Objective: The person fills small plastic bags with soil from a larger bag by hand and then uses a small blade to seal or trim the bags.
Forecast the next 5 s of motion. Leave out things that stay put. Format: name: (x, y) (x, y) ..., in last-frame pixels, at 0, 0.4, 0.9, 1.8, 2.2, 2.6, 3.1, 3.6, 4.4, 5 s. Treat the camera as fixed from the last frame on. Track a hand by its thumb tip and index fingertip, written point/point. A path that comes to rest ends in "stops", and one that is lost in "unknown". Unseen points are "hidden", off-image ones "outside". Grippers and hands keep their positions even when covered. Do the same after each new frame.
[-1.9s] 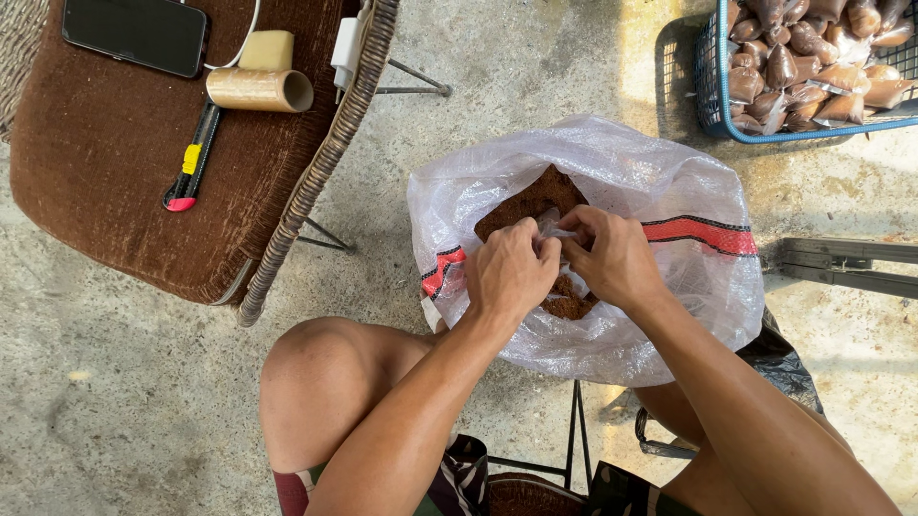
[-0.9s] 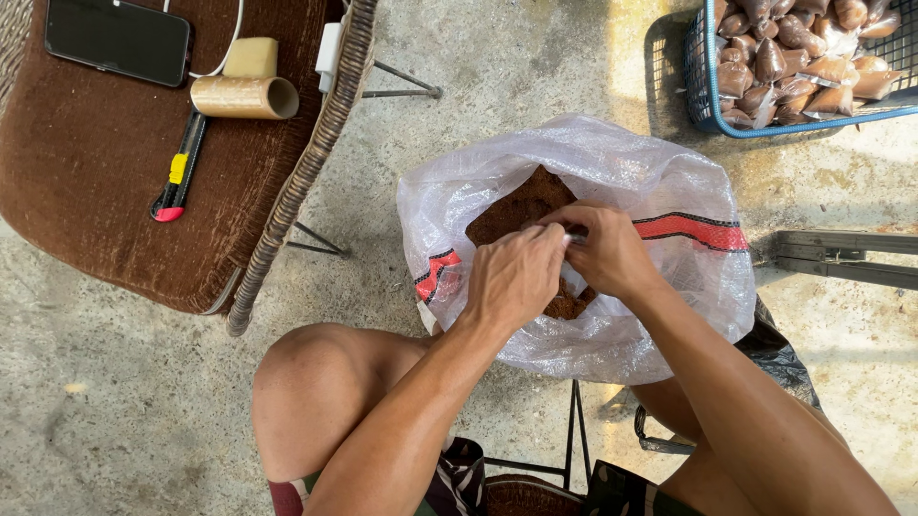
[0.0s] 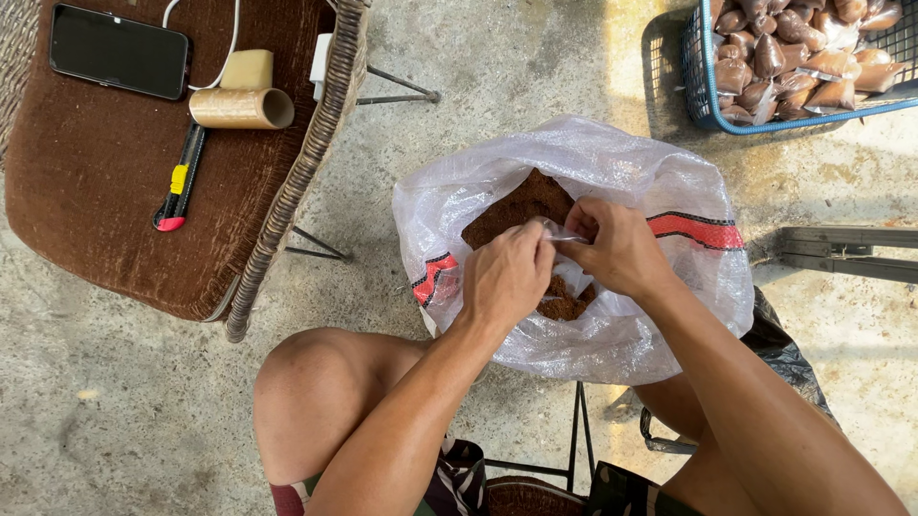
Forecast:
small clear plastic bag of soil: (556, 234) (529, 223) (562, 229) (534, 223) (545, 210) (568, 215) (576, 228) (560, 228) stops
left hand: (543, 237)/(538, 244) (573, 242)/(560, 259) (560, 237)/(552, 246) (571, 243)/(564, 252) (572, 241)/(558, 249) (576, 244)/(571, 246) (579, 235)/(559, 262) (592, 249)/(584, 257) (586, 261)/(576, 269) (581, 267)/(573, 278)
right hand: (563, 240)/(575, 233) (569, 240)/(577, 249) (563, 234)/(552, 194) (577, 230)/(582, 212) (575, 223)/(578, 215) (582, 232)/(579, 200) (582, 225)/(580, 215) (592, 237)/(602, 227) (586, 246)/(595, 238) (591, 260)/(605, 249)

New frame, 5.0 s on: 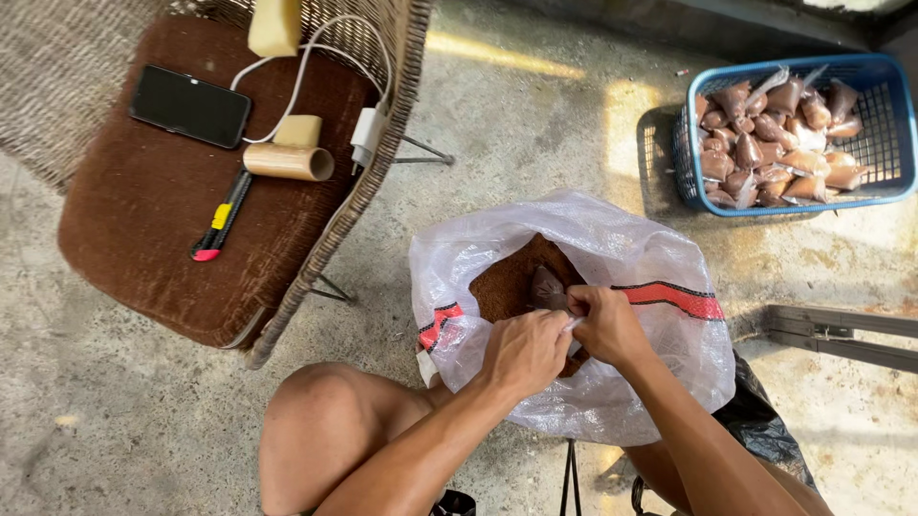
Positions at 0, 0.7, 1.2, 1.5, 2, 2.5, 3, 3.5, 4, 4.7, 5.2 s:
small clear plastic bag of soil: (551, 291) (543, 296) (545, 290) (542, 284) (556, 293) (558, 291) (557, 302) (563, 321) (576, 327) (590, 314) (553, 303)
left hand: (566, 328)/(559, 338) (533, 285)/(524, 290) (538, 281)/(533, 280) (537, 277)/(530, 279) (551, 293)/(549, 299) (557, 307)/(555, 307) (554, 308)/(549, 308) (595, 365)/(596, 355) (616, 378)/(617, 366) (570, 334)/(547, 318) (550, 341)/(537, 361)
right hand: (577, 321)/(590, 312) (570, 278)/(561, 268) (536, 326)/(534, 304) (592, 287)/(572, 289) (618, 300)/(588, 293) (581, 314)/(582, 291) (570, 324)/(577, 318) (582, 339)/(595, 342) (601, 347)/(593, 322) (647, 292)/(613, 300) (549, 316)/(541, 339)

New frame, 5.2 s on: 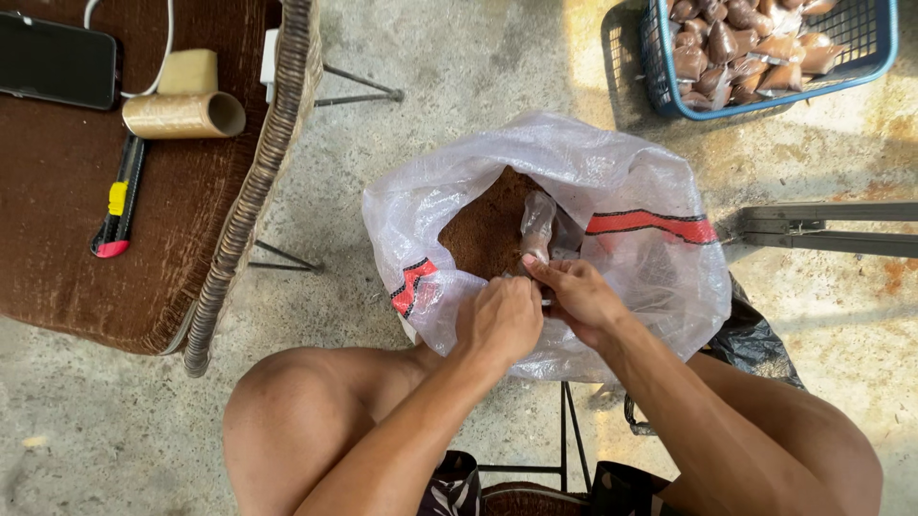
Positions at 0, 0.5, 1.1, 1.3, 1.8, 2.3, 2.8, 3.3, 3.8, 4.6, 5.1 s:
black and yellow utility knife: (119, 196) (119, 196) (119, 196) (98, 108) (9, 164) (638, 288) (572, 261) (545, 282) (519, 280) (555, 288) (535, 277)
small clear plastic bag of soil: (535, 244) (542, 246) hidden hidden hidden (536, 248) (508, 243) (503, 232) (531, 260) (525, 294) (516, 303)
left hand: (535, 285)/(523, 308) (544, 298)/(540, 312) (565, 303)/(552, 274) (564, 304)/(554, 278) (551, 295)/(546, 284) (537, 271)/(526, 281) (514, 263)/(501, 280) (512, 292)/(502, 277) (512, 301)/(511, 255) (547, 302)/(537, 275) (532, 263)/(506, 270)
right hand: (532, 258)/(526, 283) (542, 243)/(538, 249) (282, 235)/(312, 235) (23, 227)/(40, 149) (19, 206)/(3, 133) (635, 293)/(618, 334) (566, 282)/(561, 294) (547, 303)/(550, 305) (525, 301)/(518, 305) (549, 318)/(578, 297) (534, 292)/(548, 291)

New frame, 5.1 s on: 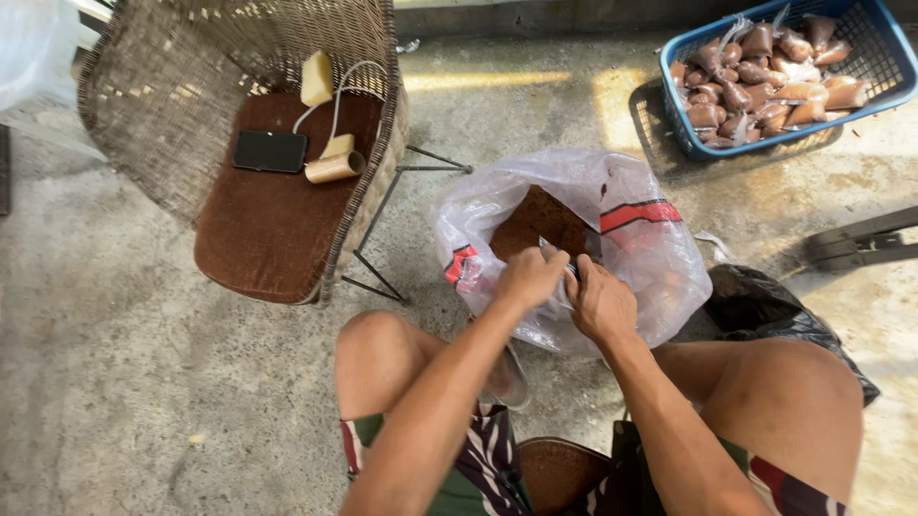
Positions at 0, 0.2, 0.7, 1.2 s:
black and yellow utility knife: (571, 269) (570, 268) (571, 271) (590, 265)
left hand: (561, 252)/(547, 268) (563, 254)/(545, 268) (561, 254)/(542, 271) (547, 256)/(541, 287)
right hand: (563, 272)/(579, 275) (563, 270)/(580, 277) (566, 269)/(580, 276) (581, 257)/(593, 277)

